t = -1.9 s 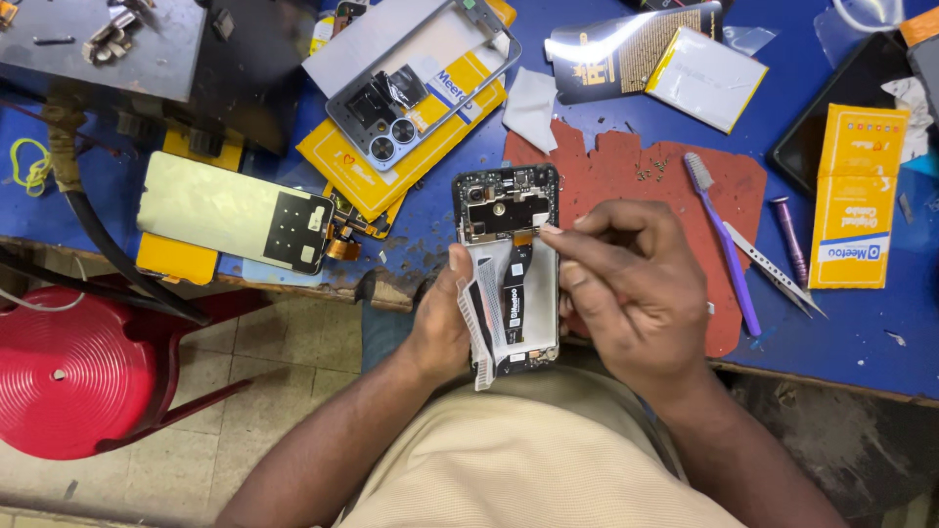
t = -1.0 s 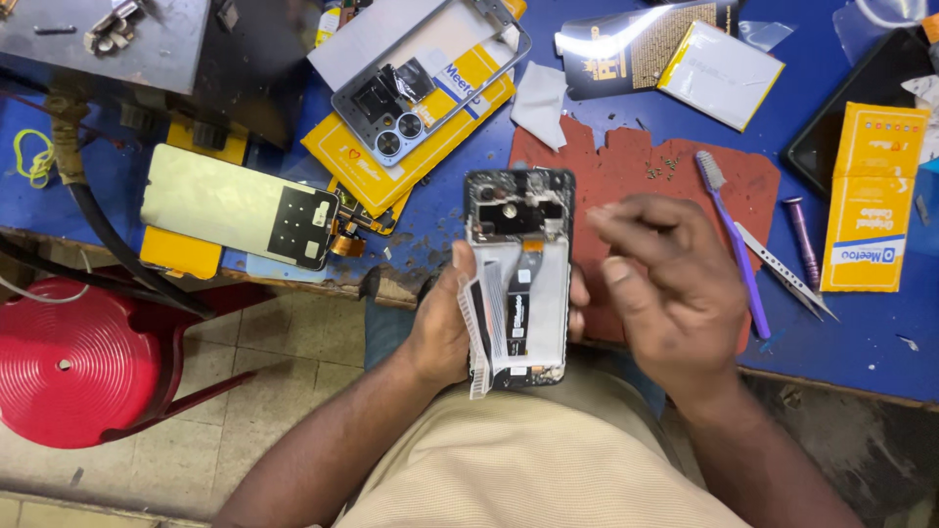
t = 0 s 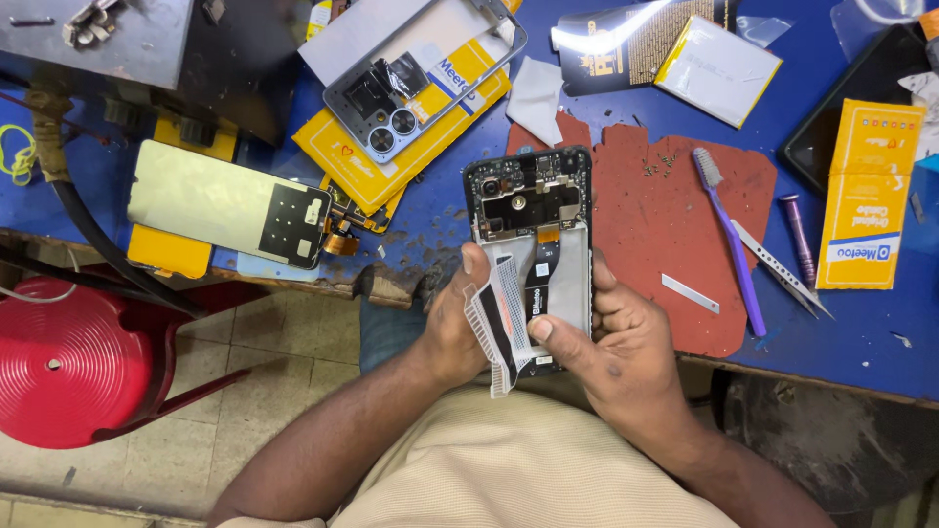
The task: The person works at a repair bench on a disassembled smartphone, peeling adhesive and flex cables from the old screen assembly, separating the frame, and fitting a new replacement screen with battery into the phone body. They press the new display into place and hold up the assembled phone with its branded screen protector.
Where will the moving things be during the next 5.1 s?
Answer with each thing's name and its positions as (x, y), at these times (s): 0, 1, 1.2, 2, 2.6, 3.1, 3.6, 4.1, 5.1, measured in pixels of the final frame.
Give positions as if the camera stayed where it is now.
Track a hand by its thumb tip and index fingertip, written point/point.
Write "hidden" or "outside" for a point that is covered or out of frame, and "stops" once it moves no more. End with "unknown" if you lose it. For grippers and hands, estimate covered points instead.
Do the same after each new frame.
opened smartphone chassis: (533, 260) (552, 277) (556, 282) (541, 271) (535, 275) (535, 275) (534, 262) (532, 252) (547, 268)
left hand: (466, 244)/(569, 253) (487, 261)/(596, 227) (485, 269)/(596, 231) (481, 254)/(564, 260) (483, 266)/(555, 286) (476, 257)/(559, 259) (480, 251)/(576, 248) (510, 264)/(564, 230) (522, 301)/(569, 253)
right hand: (541, 326)/(533, 295) (553, 302)/(542, 281) (557, 296)/(543, 280) (559, 290)/(563, 264) (562, 285)/(558, 248) (559, 304)/(550, 263) (571, 338)/(570, 293) (591, 307)/(596, 290) (589, 276)/(591, 281)

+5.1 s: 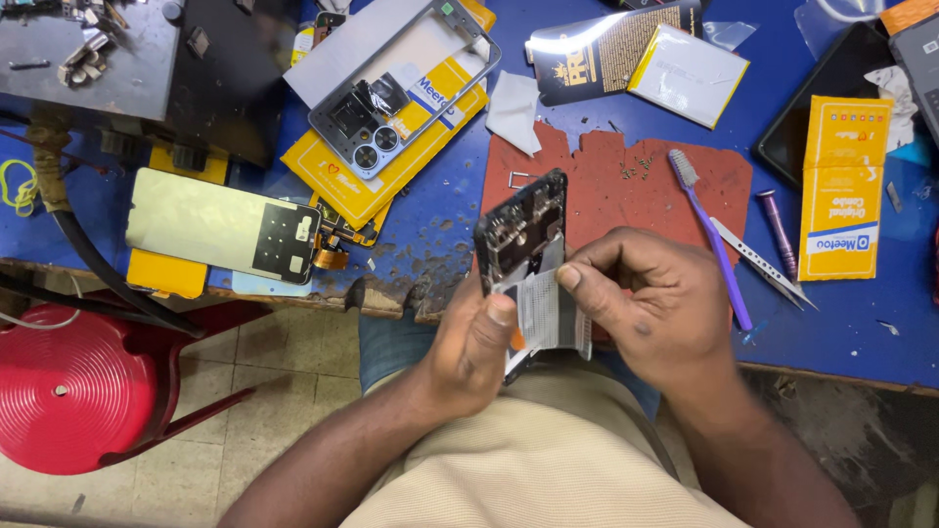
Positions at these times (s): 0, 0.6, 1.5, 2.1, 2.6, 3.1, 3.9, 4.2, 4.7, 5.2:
opened smartphone chassis: (525, 271) (508, 271) (507, 266) (494, 251) (492, 255) (466, 243) (454, 242) (448, 246) (434, 249) (457, 253)
silver phone battery with yellow edge: (688, 76) (688, 76) (688, 76) (688, 76) (688, 76) (688, 76) (688, 76) (687, 73) (787, 80) (799, 208)
left hand: (500, 304)/(548, 256) (467, 268)/(530, 254) (452, 260)/(537, 230) (433, 274)/(530, 220) (436, 281)/(533, 231) (408, 273)/(495, 194) (473, 268)/(477, 194) (455, 293)/(468, 198) (440, 297)/(452, 202) (461, 300)/(470, 204)
right hand: (570, 277)/(572, 282) (562, 306)/(566, 238) (559, 282)/(613, 249) (517, 369)/(509, 260) (526, 340)/(524, 230) (514, 359)/(538, 254) (726, 131)/(751, 87) (683, 117)/(722, 3) (754, 98)/(779, 46) (750, 211)/(792, 170)

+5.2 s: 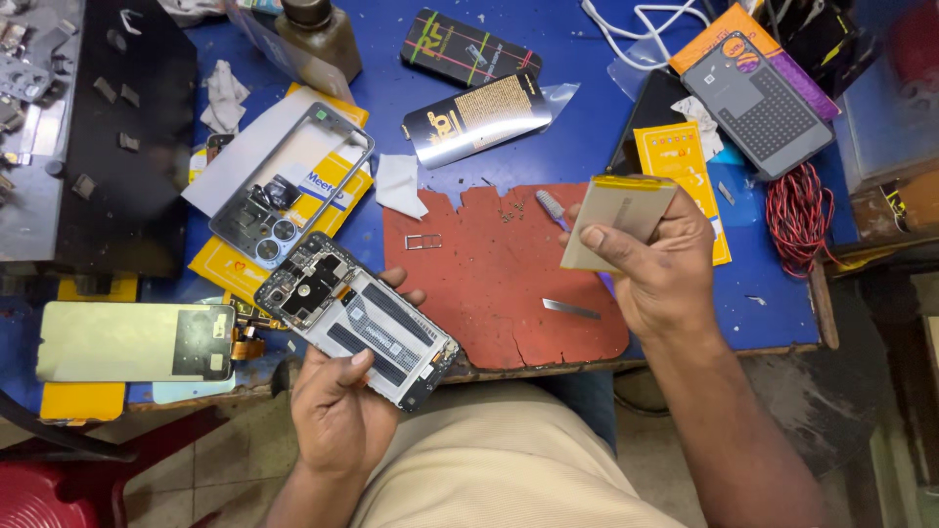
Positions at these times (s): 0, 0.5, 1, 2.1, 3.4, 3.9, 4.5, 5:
opened smartphone chassis: (357, 320) (380, 321) (374, 301) (404, 314) (384, 316) (395, 315) (404, 322) (407, 323)
silver phone battery with yellow edge: (619, 224) (642, 245) (591, 271) (423, 314) (533, 273) stops
metal tweezers: (626, 270) (626, 270) (626, 270) (626, 270) (626, 270) (635, 256) (576, 369) (549, 374)
left hand: (365, 362)/(363, 274) (387, 348)/(390, 279) (398, 346)/(363, 250) (430, 362)/(439, 314) (399, 372)/(353, 257) (411, 367)/(371, 253) (419, 380)/(378, 259) (422, 382)/(383, 261)
right hand: (589, 233)/(608, 196) (626, 235)/(635, 212) (583, 293)/(597, 258) (436, 345)/(429, 319) (542, 312)/(535, 298) (659, 280)/(655, 246) (524, 359)/(547, 345) (507, 361)/(526, 346)

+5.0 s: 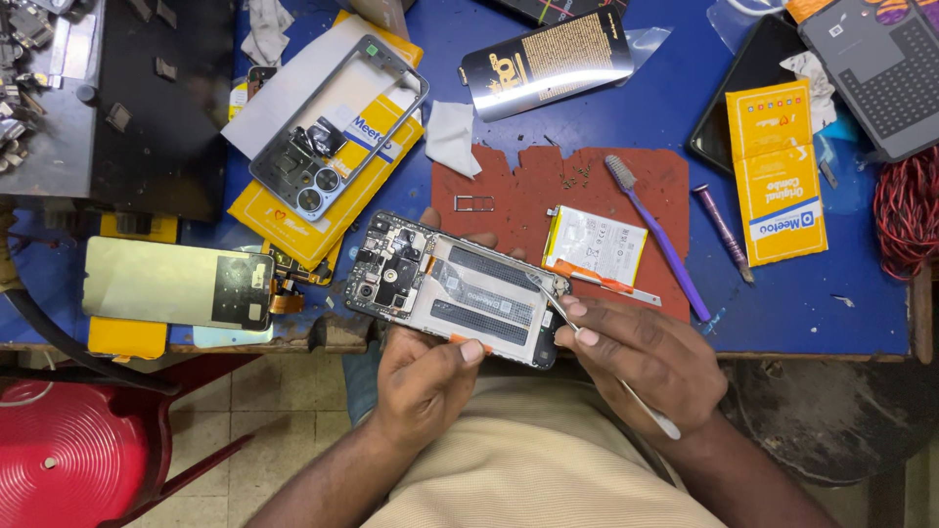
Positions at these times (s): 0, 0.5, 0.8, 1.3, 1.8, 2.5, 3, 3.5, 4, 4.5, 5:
opened smartphone chassis: (456, 289) (449, 292) (466, 301) (469, 304) (444, 293) (432, 294) stops
metal tweezers: (610, 362) (688, 312) (605, 297) (634, 281) (724, 203) (736, 214) stops
left hand: (470, 354)/(434, 219) (460, 354)/(429, 217) (484, 365)/(449, 225) (479, 366)/(457, 235) (458, 358)/(425, 229) (444, 356)/(414, 225) (440, 357)/(420, 228) (437, 358)/(421, 229) (436, 359)/(423, 231) (440, 359)/(425, 232) (441, 359)/(432, 233)
right hand: (561, 340)/(589, 329) (643, 289)/(675, 286) (577, 292)/(567, 269) (568, 279)/(568, 286) (710, 211)/(733, 201) (598, 302)/(614, 264) (594, 289)/(612, 281) (573, 280)/(586, 266) (571, 285)/(580, 276) (559, 277)/(575, 265) (578, 272)/(587, 253)

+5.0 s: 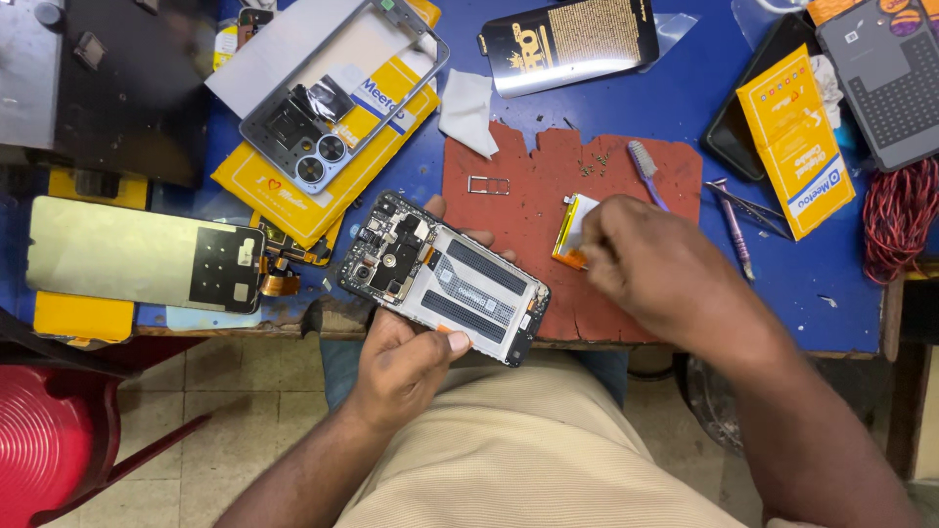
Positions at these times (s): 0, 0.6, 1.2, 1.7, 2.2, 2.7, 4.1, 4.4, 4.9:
silver phone battery with yellow edge: (602, 238) (601, 237) (600, 238) (600, 237) (600, 238) (605, 243) (604, 236) (606, 235) (646, 192)
left hand: (451, 343)/(440, 209) (453, 341)/(442, 206) (449, 338)/(439, 209) (451, 337)/(441, 208) (450, 336)/(440, 207) (453, 342)/(443, 207) (450, 343)/(439, 211) (450, 341)/(433, 205) (456, 340)/(419, 201)
right hand: (588, 258)/(598, 239) (583, 265)/(593, 251) (585, 251)/(584, 237) (574, 282)/(582, 256) (575, 254)/(581, 236) (625, 293)/(640, 267) (607, 304)/(599, 233) (622, 278)/(619, 208) (668, 211)/(684, 192)

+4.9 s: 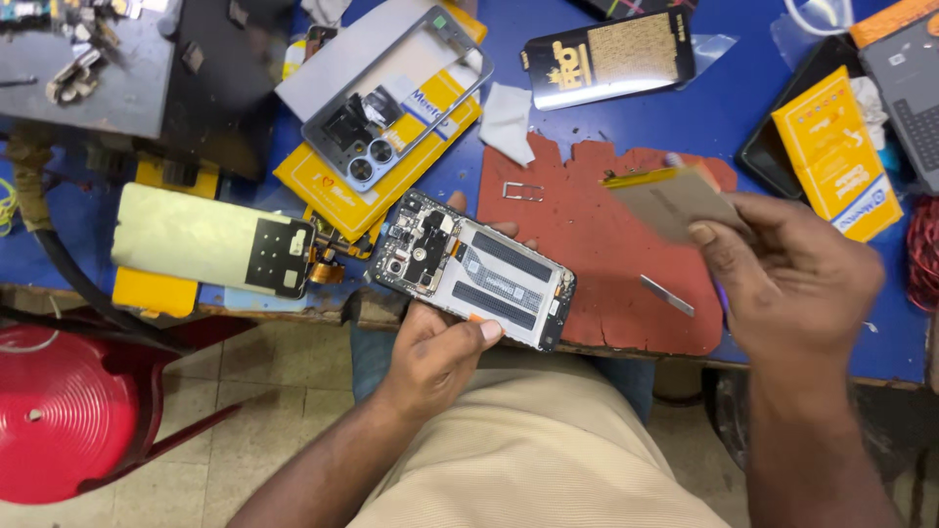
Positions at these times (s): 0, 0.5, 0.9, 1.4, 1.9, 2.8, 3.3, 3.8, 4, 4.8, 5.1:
opened smartphone chassis: (471, 270) (471, 269) (465, 270) (472, 271) (465, 270) (467, 272) (470, 270) (489, 275) (490, 277) (491, 286) (488, 313)
silver phone battery with yellow edge: (678, 204) (631, 242) (638, 244) (649, 245) (657, 233) (674, 254) (641, 255) (537, 273) (542, 297) (531, 291) (535, 314)
left hand: (487, 334)/(459, 203) (484, 330)/(456, 203) (480, 330)/(453, 204) (486, 333)/(461, 200) (480, 332)/(454, 201) (477, 335)/(456, 206) (490, 327)/(453, 201) (521, 334)/(539, 304) (510, 341)/(479, 228) (505, 353)/(467, 222) (507, 364)/(464, 232)
right hand: (700, 223)/(716, 204) (619, 257)/(642, 189) (616, 258)/(652, 193) (625, 278)/(661, 173) (617, 280)/(664, 168) (652, 254)/(676, 213) (627, 271)/(643, 214) (530, 302)/(534, 287) (532, 326)/(535, 311) (517, 332)/(524, 303) (533, 375)/(523, 344)

